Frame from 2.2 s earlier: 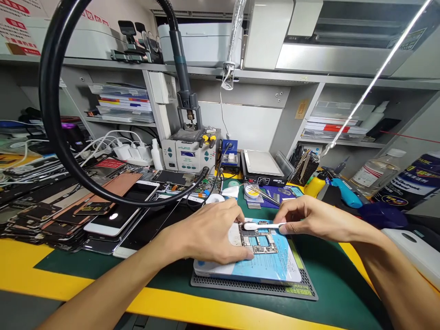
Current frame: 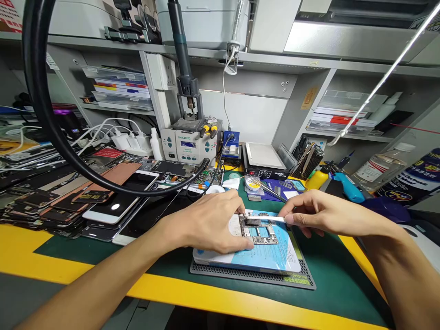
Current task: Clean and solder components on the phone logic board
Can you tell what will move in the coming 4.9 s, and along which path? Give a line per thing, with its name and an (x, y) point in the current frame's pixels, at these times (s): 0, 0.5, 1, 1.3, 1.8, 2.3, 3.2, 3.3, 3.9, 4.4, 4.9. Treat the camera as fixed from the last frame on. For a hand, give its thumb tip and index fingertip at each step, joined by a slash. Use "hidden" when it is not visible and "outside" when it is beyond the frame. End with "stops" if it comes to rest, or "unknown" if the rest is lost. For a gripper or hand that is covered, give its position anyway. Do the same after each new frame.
white toothbrush: (277, 219) (277, 219) (277, 220) (277, 219) (279, 206) (285, 204) (283, 215) (283, 218) (281, 220) stops
right hand: (281, 222)/(284, 229) (283, 222)/(284, 228) (281, 222)/(283, 227) (279, 220)/(282, 221) (282, 210)/(283, 213) (291, 210)/(286, 211) (290, 221)/(287, 223) (290, 223)/(287, 226) (286, 226)/(285, 229) (283, 223)/(285, 226) (282, 224)/(286, 226)

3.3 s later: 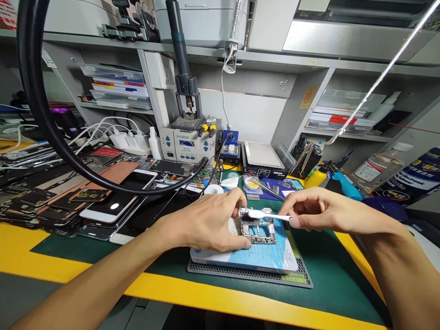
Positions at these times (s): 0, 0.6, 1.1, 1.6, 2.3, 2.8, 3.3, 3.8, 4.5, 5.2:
left hand: (250, 247)/(243, 214) (250, 247)/(242, 214) (251, 247)/(241, 217) (252, 247)/(243, 216) (233, 228)/(252, 220) (235, 229)/(251, 224) (232, 226)/(253, 221) (232, 222)/(251, 219) (231, 227)/(253, 220) (234, 230)/(254, 225)
right hand: (287, 222)/(285, 225) (283, 225)/(283, 228) (280, 222)/(283, 225) (279, 223)/(283, 226) (280, 226)/(284, 227) (279, 225)/(284, 226) (279, 220)/(284, 223) (284, 225)/(295, 228) (284, 222)/(290, 225) (282, 223)/(290, 227)

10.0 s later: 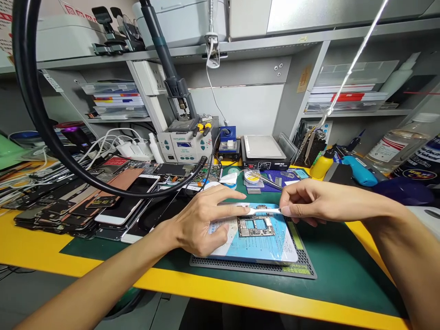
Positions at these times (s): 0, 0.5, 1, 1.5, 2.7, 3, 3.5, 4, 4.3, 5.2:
white toothbrush: (274, 211) (273, 212) (272, 211) (272, 210) (270, 206) (273, 200) (275, 198) (275, 201) (272, 202) (272, 205)
left hand: (225, 228)/(249, 214) (226, 228)/(249, 217) (227, 227)/(249, 218) (227, 226)/(250, 219) (234, 229)/(249, 202) (245, 247)/(242, 193) (240, 236)/(246, 194) (239, 233)/(246, 190) (238, 232)/(246, 191) (239, 233)/(245, 194)
right hand: (282, 219)/(290, 218) (280, 219)/(288, 218) (279, 219)/(287, 218) (279, 220)/(287, 218) (278, 216)/(290, 215) (280, 209)/(289, 207) (281, 204)/(290, 205) (282, 208)/(292, 209) (280, 212)/(292, 214) (277, 212)/(295, 220)

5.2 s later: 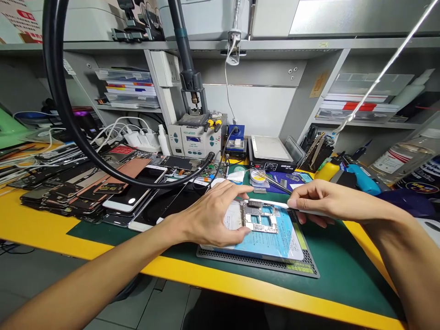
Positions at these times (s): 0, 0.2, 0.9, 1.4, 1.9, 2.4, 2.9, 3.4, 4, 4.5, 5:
right hand: (286, 212)/(301, 220) (286, 212)/(301, 220) (284, 211)/(299, 218) (285, 212)/(303, 219) (285, 211)/(306, 220) (285, 208)/(306, 222) (286, 210)/(308, 227) (285, 209)/(309, 227) (284, 210)/(300, 218) (285, 211)/(299, 217) (285, 208)/(295, 213)

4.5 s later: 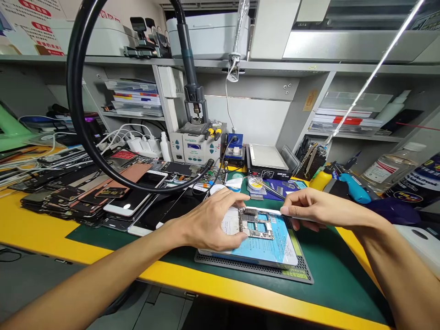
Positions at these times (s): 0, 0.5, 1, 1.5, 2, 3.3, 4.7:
white toothbrush: (274, 212) (273, 210) (275, 212) (275, 213) (276, 213) (278, 217) (282, 201)
right hand: (280, 217)/(294, 223) (280, 215)/(290, 220) (280, 217)/(293, 222) (279, 216)/(293, 222) (280, 213)/(296, 222) (284, 222)/(293, 221) (280, 206)/(290, 210)

